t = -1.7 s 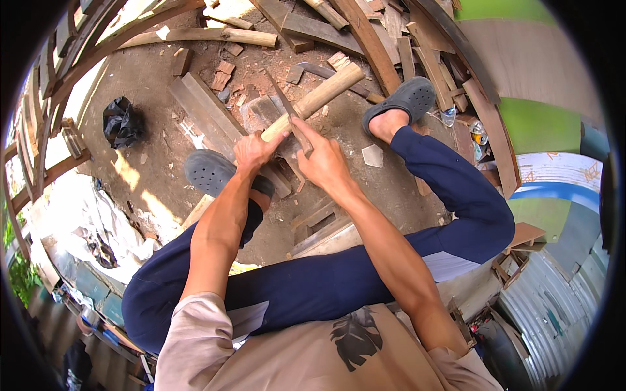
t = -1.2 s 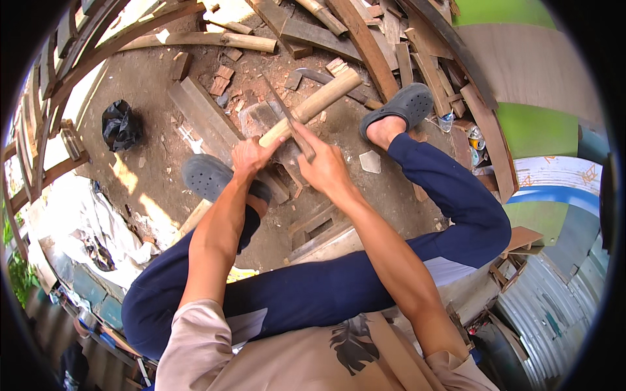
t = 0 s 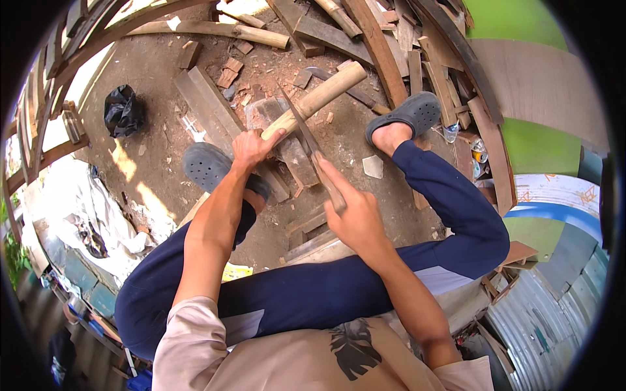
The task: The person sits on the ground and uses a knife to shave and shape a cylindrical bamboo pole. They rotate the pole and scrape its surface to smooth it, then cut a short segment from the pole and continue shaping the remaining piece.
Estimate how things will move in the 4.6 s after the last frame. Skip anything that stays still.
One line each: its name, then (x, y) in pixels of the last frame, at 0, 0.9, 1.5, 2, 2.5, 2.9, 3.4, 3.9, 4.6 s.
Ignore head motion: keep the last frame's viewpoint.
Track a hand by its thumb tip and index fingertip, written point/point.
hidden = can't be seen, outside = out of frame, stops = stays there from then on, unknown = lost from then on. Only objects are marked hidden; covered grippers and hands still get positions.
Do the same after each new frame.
long bamboo pole: (276, 129) (277, 128) (284, 133) (287, 133) (287, 137) (284, 138) (284, 133) stops
short bamboo segment: (332, 89) (332, 85) (346, 91) (348, 90) (346, 93) (346, 93) (325, 103) (345, 87) (339, 90)
hand saw with wooden handle: (309, 140) (297, 117) (300, 114) (300, 114) (297, 123) (292, 118) (265, 74) (321, 155) (307, 128)
left hand: (284, 131)/(259, 142) (291, 133)/(263, 139) (299, 140)/(270, 145) (301, 140)/(272, 141) (301, 142)/(271, 141) (298, 143)/(270, 140) (301, 140)/(271, 138) (298, 134)/(272, 141) (295, 134)/(269, 145)
right hand: (330, 202)/(323, 159) (312, 153)/(306, 120) (318, 148)/(314, 113) (310, 151)/(312, 115) (305, 164)/(309, 130) (288, 155)/(302, 127) (278, 83)/(289, 78) (352, 206)/(357, 172) (322, 167)/(317, 137)

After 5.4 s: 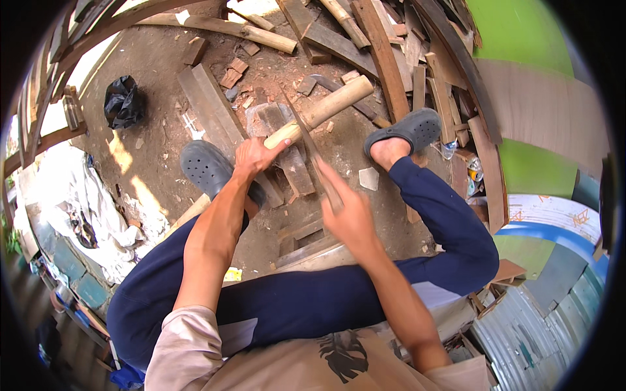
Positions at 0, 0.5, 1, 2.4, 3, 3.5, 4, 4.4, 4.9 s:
long bamboo pole: (278, 138) (285, 138) (286, 141) (284, 141) (284, 139) (336, 149) (380, 164) (380, 146) (371, 167)
short bamboo segment: (337, 101) (339, 100) (338, 100) (334, 100) (336, 147) stops
hand saw with wooden handle: (309, 143) (303, 125) (308, 135) (316, 155) (348, 211) (382, 168) (396, 163) (407, 162) (419, 168)
left hand: (289, 142)/(264, 150) (288, 144)/(263, 150) (287, 141)/(263, 148) (288, 145)/(262, 146) (287, 148)/(262, 149) (272, 124)/(261, 122) (302, 131)/(286, 122) (295, 128)/(284, 124) (296, 100)/(281, 100)
right hand: (324, 198)/(322, 157) (317, 179)/(315, 142) (325, 191)/(323, 153) (333, 212)/(330, 173) (359, 252)/(358, 219) (397, 229)/(398, 194) (392, 237)/(402, 196) (400, 234)/(413, 197) (405, 233)/(422, 197)

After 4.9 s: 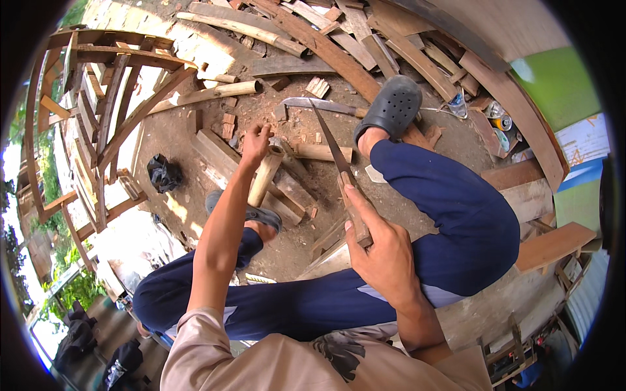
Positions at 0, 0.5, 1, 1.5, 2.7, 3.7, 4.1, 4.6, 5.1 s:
long bamboo pole: (263, 179) (264, 181) (155, 331) (192, 297) (185, 275) (193, 254) (113, 310) (124, 292) (133, 294)
hand saw with wooden handle: (337, 154) (302, 161) (282, 171) (225, 222) (264, 173) hidden (523, 127) (414, 91) (286, 128)
left hand: (274, 128)/(270, 132) (286, 163)/(268, 153) (246, 231)/(249, 206) (203, 318)/(236, 275) (198, 206)/(204, 212) (253, 153)/(265, 152) (184, 161)/(187, 166) (178, 175)/(179, 181) (180, 187)/(184, 198)
right hand: (349, 229)/(349, 185) (327, 238)/(321, 194) (293, 222)/(284, 196) (243, 274)/(234, 258) (243, 179)/(260, 162) unknown

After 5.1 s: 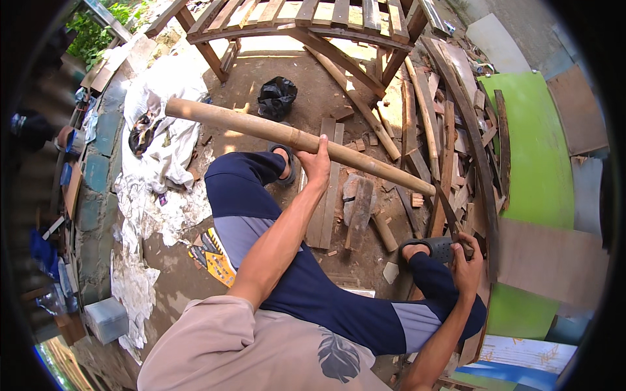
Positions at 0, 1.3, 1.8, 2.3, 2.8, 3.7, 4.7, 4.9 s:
long bamboo pole: (313, 145) (298, 145) (282, 153) (237, 153) (232, 154) (262, 151) (269, 138) (268, 138)
hand saw with wooden handle: (450, 217) (388, 173) stops
long dark machete: (408, 207) (408, 208) (403, 195) (380, 182) (387, 177) (365, 202) (356, 188) (355, 188)
short dark wooden block: (359, 213) (359, 213) (359, 213) (359, 213) (394, 200) (406, 198) stops
left hand: (325, 136)/(297, 138) (272, 128)/(269, 140) (218, 132)/(219, 136) (198, 131)/(206, 141) (195, 133)/(203, 143) (223, 123)/(229, 131) (244, 104)/(239, 106) (246, 103)/(242, 108)
right hand: (455, 246)/(458, 237) (409, 232)/(415, 228) (406, 227)/(413, 225) (362, 216)/(382, 216) (374, 211)/(390, 209) (355, 218)/(361, 221) (346, 206)/(350, 206) (347, 206)/(351, 206)

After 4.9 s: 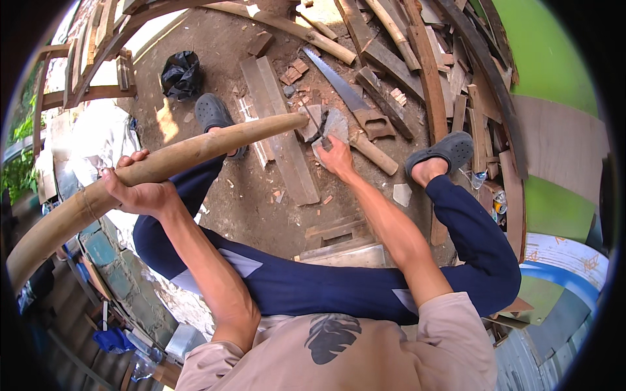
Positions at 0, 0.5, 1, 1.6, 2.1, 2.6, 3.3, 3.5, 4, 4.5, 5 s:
long bamboo pole: (156, 167) (150, 163) (135, 169) (163, 146) (169, 118) (115, 183) (143, 249) (146, 257) (150, 258) (152, 257) (157, 258)
long dark machete: (314, 120) (313, 125) (317, 120) (349, 59) (334, 64) (288, 51) (183, 164) (176, 181) (224, 131) (196, 159) (197, 163)
left hand: (105, 171)/(113, 165) (107, 163)/(113, 156) (113, 160)/(123, 155) (144, 156)/(160, 136) (122, 177)/(150, 105) (52, 229)/(64, 205) (116, 323)/(93, 291) (120, 322)/(103, 299) (145, 338)/(119, 313) (153, 346)/(122, 316) (154, 347)/(124, 315)
right hand: (315, 145)/(323, 139) (320, 151)/(326, 144) (316, 147)/(320, 153) (348, 123)/(371, 103) (345, 143)/(361, 116) (316, 112)/(328, 91) (240, 219)/(258, 209) (239, 220)/(256, 214) (277, 185)/(286, 178) (271, 203)/(281, 196) (270, 191)/(280, 188)

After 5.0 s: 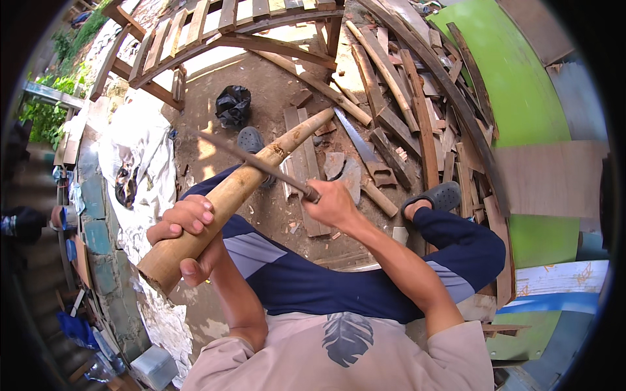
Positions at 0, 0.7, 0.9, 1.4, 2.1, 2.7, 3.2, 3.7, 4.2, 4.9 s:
long bamboo pole: (246, 178) (248, 174) (259, 172) (233, 168) (239, 175) (246, 174) (238, 174) (235, 180) (236, 173) (241, 168)
long dark machete: (256, 161) (231, 179) (361, 135) (291, 138) (224, 187) (266, 155) (258, 151) (239, 170) (275, 144) (279, 138)
left hand: (185, 271)/(170, 228) (193, 275)/(176, 234) (191, 269)/(177, 225) (132, 239)/(137, 222) (158, 262)/(151, 231) (170, 272)/(159, 232) (148, 240)/(149, 224) (148, 237)/(153, 227) (142, 235)/(149, 227) (155, 285)/(144, 231)
right hand: (308, 195)/(315, 196) (301, 204)/(309, 199) (363, 168)/(368, 167) (320, 181)/(326, 178) (292, 208)/(300, 204) (300, 194)/(307, 195) (289, 200)/(297, 195) (288, 197)/(299, 196) (302, 190)/(308, 190) (304, 187)/(310, 189)

